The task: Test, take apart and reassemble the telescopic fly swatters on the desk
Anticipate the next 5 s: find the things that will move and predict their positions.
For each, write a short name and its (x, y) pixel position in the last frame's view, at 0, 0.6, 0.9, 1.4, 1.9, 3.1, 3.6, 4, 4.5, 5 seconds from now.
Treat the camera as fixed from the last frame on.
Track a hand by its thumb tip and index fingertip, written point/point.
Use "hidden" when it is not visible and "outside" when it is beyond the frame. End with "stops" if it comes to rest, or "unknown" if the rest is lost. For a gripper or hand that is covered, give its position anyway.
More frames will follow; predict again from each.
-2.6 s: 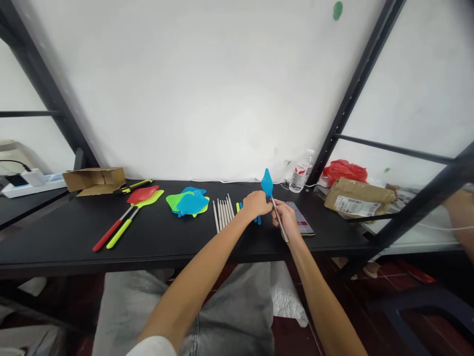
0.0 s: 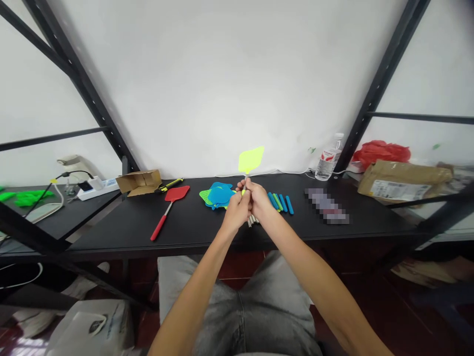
neon yellow fly swatter head: (251, 159) (313, 148) (299, 165) (268, 163) (234, 162) (226, 162) (221, 170) (184, 141) (218, 196) (224, 194)
neon yellow handle grip: (244, 194) (277, 199) (289, 200) (308, 203) stops
telescopic metal rod: (246, 182) (313, 189) (311, 201) (285, 207) (249, 204) (243, 204) (236, 211) (245, 222) (249, 216) (236, 217)
left hand: (252, 189)/(249, 199) (286, 194)/(284, 191) (294, 194)/(288, 186) (269, 169)/(268, 178) unknown
right hand: (244, 173)/(243, 183) (312, 165)/(309, 174) (302, 180)/(299, 184) (274, 178)/(274, 189) (240, 178)/(238, 190) (230, 176)/(230, 186) (224, 180)/(228, 193) (231, 193)/(233, 208) (234, 194)/(236, 194) (235, 199)/(234, 197)

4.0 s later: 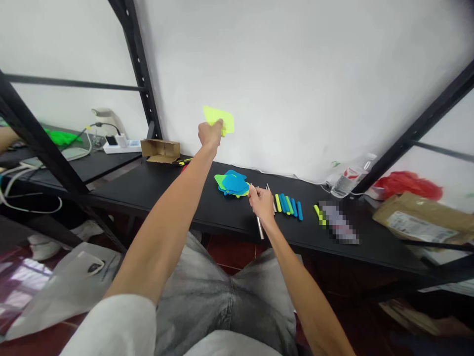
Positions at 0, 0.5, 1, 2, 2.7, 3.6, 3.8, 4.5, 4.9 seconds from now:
neon yellow fly swatter head: (220, 120) (235, 182) (246, 181) stops
red fly swatter head: (194, 170) (194, 170) (193, 170) (329, 158) hidden (304, 176) (307, 169) (237, 141) (225, 175)
neon yellow handle grip: (319, 215) (319, 215) (319, 215) (319, 215) hidden (301, 207) stops
telescopic metal rod: (257, 214) (259, 210) (245, 207) (254, 203) (254, 203) hidden hidden hidden hidden
telescopic metal rod: (184, 181) (184, 181) (184, 180) (326, 200) hidden (312, 210) (312, 212) (263, 204) (256, 205)
left hand: (220, 127)/(221, 133) (231, 179)/(223, 175) (183, 187)/(176, 187) (297, 207)/(299, 197) (304, 201)/(308, 196) (286, 189)/(290, 186) (302, 181)/(298, 186) (244, 146)/(245, 155) (225, 179)/(222, 187)
right hand: (251, 182)/(248, 197) (250, 185)/(250, 186) (248, 190)/(248, 188) (329, 183)/(322, 186) unknown

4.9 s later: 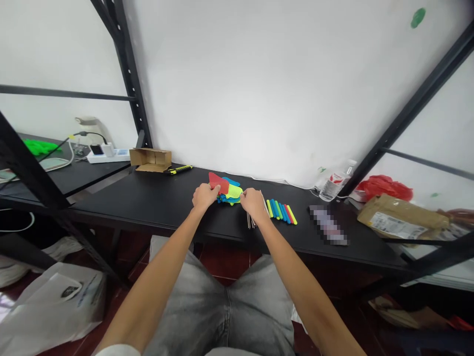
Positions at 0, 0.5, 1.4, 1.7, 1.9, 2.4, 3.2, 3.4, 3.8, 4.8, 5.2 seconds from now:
red fly swatter head: (218, 184) (222, 189) (231, 186) stops
left hand: (219, 187)/(216, 196) (225, 190)/(213, 200) (233, 202)/(233, 191) (231, 201)/(231, 193) (231, 200)/(230, 193) (228, 198)/(228, 191) (269, 223)/(267, 206) (269, 221)/(268, 203) (271, 221)/(272, 206) (268, 218)/(269, 209) (269, 218)/(267, 210)
right hand: (244, 195)/(244, 199) (251, 189)/(253, 188) (274, 207)/(271, 199) (273, 207)/(271, 198) (275, 206)/(273, 198) (282, 202)/(277, 198) (270, 216)/(264, 210) (271, 214)/(265, 208) (278, 206)/(278, 201) (274, 208)/(275, 199) (292, 201)/(288, 195)

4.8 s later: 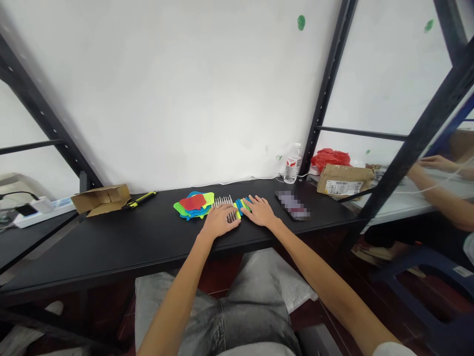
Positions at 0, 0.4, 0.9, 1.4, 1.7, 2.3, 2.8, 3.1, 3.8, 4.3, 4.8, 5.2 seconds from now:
right hand: (242, 209)/(243, 199) (256, 197)/(253, 192) (266, 200)/(259, 193) (260, 203)/(257, 196) (265, 202)/(259, 194) (265, 201)/(260, 194) (264, 201)/(259, 194) (263, 201)/(258, 194) (261, 203)/(256, 194) (262, 201)/(258, 194) stops

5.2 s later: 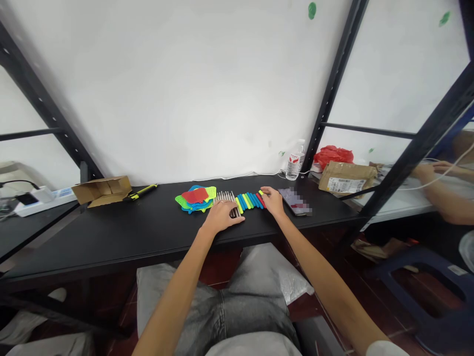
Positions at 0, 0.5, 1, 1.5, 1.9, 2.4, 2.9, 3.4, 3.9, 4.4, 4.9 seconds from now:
neon yellow handle grip: (261, 193) (262, 193) (262, 193) (267, 190) (238, 186) (232, 188) (229, 175) (229, 177) (229, 177) (220, 195) (221, 198)
telescopic metal rod: hidden hidden hidden hidden hidden hidden (223, 186) (222, 181) (220, 186) (198, 182) (182, 192)
left hand: (244, 218)/(240, 208) (241, 213)/(239, 214) (242, 216)/(238, 208) (240, 216)/(233, 203) (240, 217)/(233, 205) (241, 218)/(233, 206) (225, 200)/(223, 198) (217, 199)/(219, 200) (216, 199)/(219, 199) (201, 192)/(208, 192) (202, 191)/(204, 193)
right hand: (264, 195)/(260, 189) (265, 195)/(261, 189) (265, 195)/(261, 189) (263, 193)/(261, 188) (236, 194)/(240, 191) (231, 197)/(236, 195) (223, 174)/(226, 176) (228, 162)/(226, 174) (225, 165)/(223, 173) (220, 193)/(219, 193) (223, 202)/(218, 195)

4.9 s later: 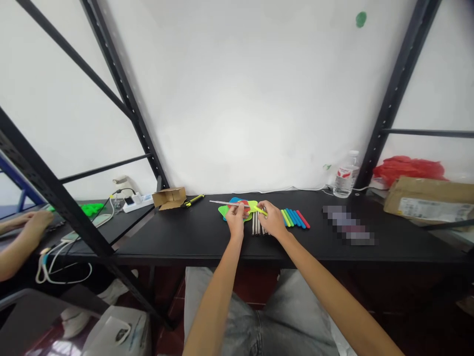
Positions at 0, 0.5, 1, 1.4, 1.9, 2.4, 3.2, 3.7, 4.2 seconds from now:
telescopic metal rod: (226, 203) (230, 203) (231, 204) (231, 203) (239, 203) (242, 204) (244, 204) (241, 203) (261, 199)
left hand: (243, 203)/(244, 205) (246, 203)/(245, 207) (248, 205)/(247, 206) (249, 206)/(249, 205) (253, 205)/(253, 204) (244, 201)/(246, 205) (250, 205)/(252, 207) (245, 202)/(247, 204) (251, 210)/(253, 207)

